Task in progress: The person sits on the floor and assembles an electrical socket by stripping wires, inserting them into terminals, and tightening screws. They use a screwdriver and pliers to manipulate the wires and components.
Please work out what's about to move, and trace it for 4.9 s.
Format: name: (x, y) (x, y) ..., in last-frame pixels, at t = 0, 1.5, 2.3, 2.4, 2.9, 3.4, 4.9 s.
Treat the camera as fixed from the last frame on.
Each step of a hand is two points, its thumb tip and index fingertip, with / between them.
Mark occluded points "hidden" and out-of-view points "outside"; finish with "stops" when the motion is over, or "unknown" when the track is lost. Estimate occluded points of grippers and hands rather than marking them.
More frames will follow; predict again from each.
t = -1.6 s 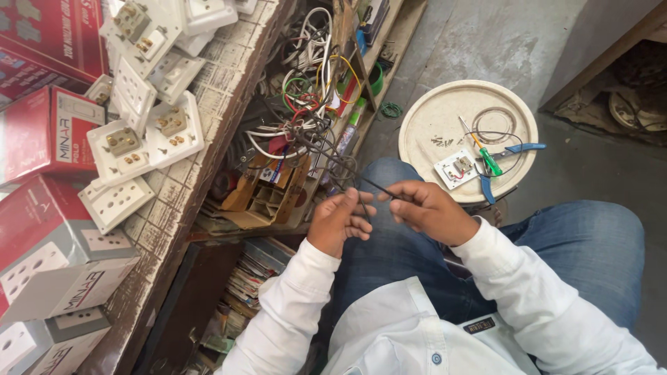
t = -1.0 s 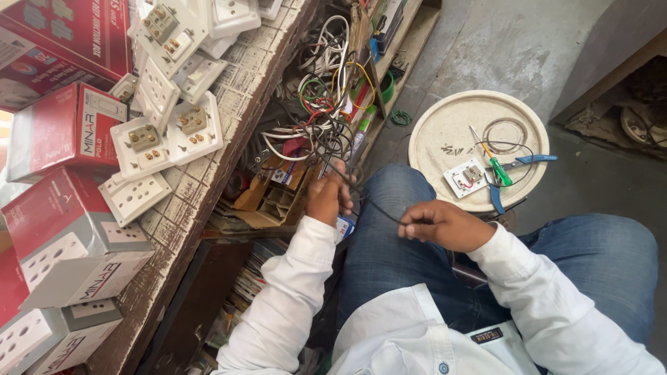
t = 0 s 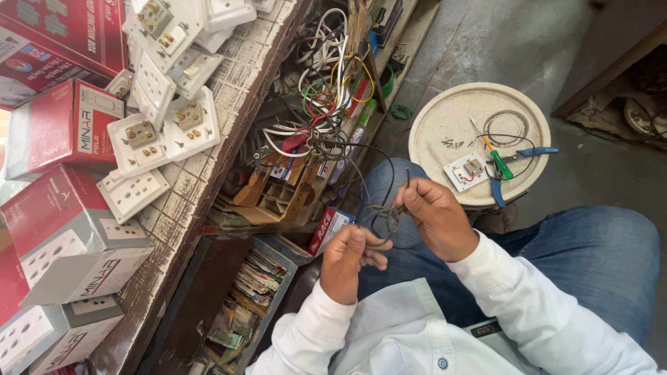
thin black wire: (384, 217) (594, 141) (519, 159) (516, 159) (506, 168) (456, 174) (446, 170)
left hand: (350, 230)/(371, 242) (288, 126)/(270, 82) (422, 172)/(430, 188) (417, 173)/(425, 188) (401, 174)/(411, 149) (457, 177)/(454, 158) (419, 177)/(419, 171)
right hand: (409, 190)/(400, 202) (624, 107)/(611, 130) (620, 118)/(606, 134) (614, 125)/(603, 135) (587, 134)/(575, 141) (466, 168)/(462, 169) (486, 153)/(481, 153)

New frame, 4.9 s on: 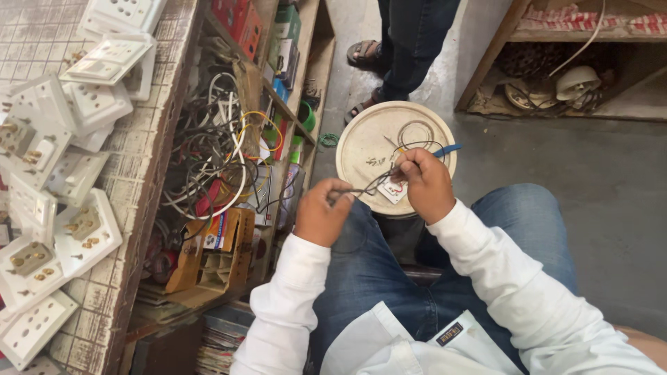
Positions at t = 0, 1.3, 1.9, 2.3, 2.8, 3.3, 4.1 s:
thin black wire: (373, 185) (380, 181) (361, 170) (374, 162) (415, 153) (503, 124) (364, 197)
left hand: (351, 198)/(350, 191) (385, 219)/(375, 213) (324, 177)/(326, 177) (362, 188)/(361, 184) (323, 175)/(318, 163) (210, 173)/(206, 147) (370, 190)/(339, 150)
right hand: (404, 160)/(399, 162) (400, 169)/(397, 163) (424, 157)/(412, 151) (388, 180)/(382, 177) (463, 131)/(460, 145) (512, 129)/(517, 132) (364, 208)/(368, 194)

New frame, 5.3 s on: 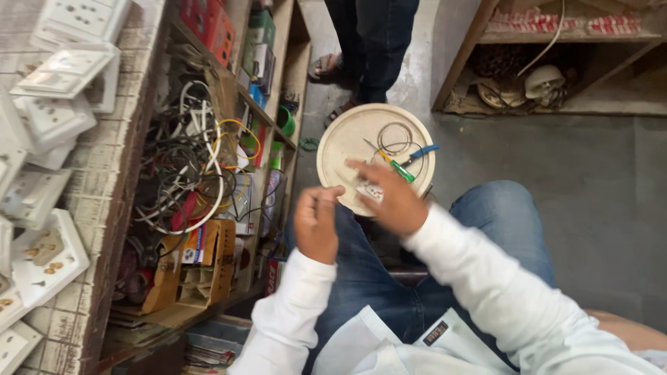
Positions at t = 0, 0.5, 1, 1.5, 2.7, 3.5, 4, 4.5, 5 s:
thin black wire: (338, 194) (336, 197) (345, 195) (327, 192) (318, 198) (325, 192) (333, 188) (334, 199) (339, 199)
blue-handled pliers: (413, 158) (408, 173) (408, 159) (398, 125) (371, 180) (353, 196) (360, 200) (367, 189) (417, 143)
left hand: (328, 192)/(333, 193) (340, 196)/(343, 196) (345, 196)/(349, 191) (334, 191)/(340, 182) (328, 189)/(323, 165) (330, 196)/(330, 191) (352, 196)/(333, 188) (348, 189)/(330, 211) (344, 194)/(352, 189)
right hand: (364, 200)/(357, 167) (429, 159)/(423, 145) (411, 138)/(410, 133) (446, 126)/(440, 114) (393, 198)/(373, 158) (378, 209)/(355, 176) (380, 215)/(362, 183) (374, 221)/(356, 184) (399, 175)/(404, 136)

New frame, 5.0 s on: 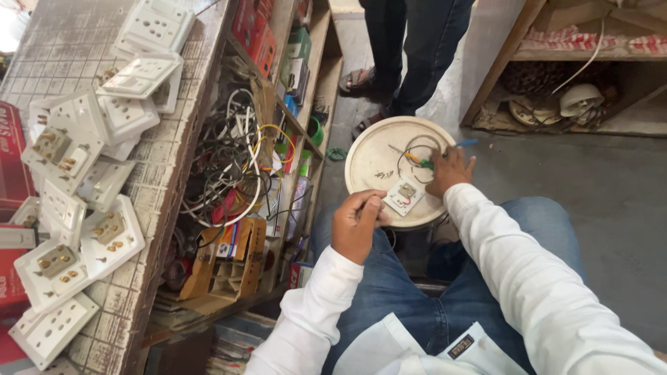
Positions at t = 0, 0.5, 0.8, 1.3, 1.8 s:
thin black wire: (371, 203) (378, 206) (382, 206) (380, 212) (385, 208)
left hand: (377, 198)/(385, 194) (379, 207)/(380, 200) (381, 211)/(382, 206) (377, 214)/(379, 206) (384, 212)/(387, 203)
right hand: (429, 185)/(437, 147) (385, 212)/(374, 215) (395, 216)/(386, 215) (389, 216)/(401, 212) (397, 209)/(406, 208)

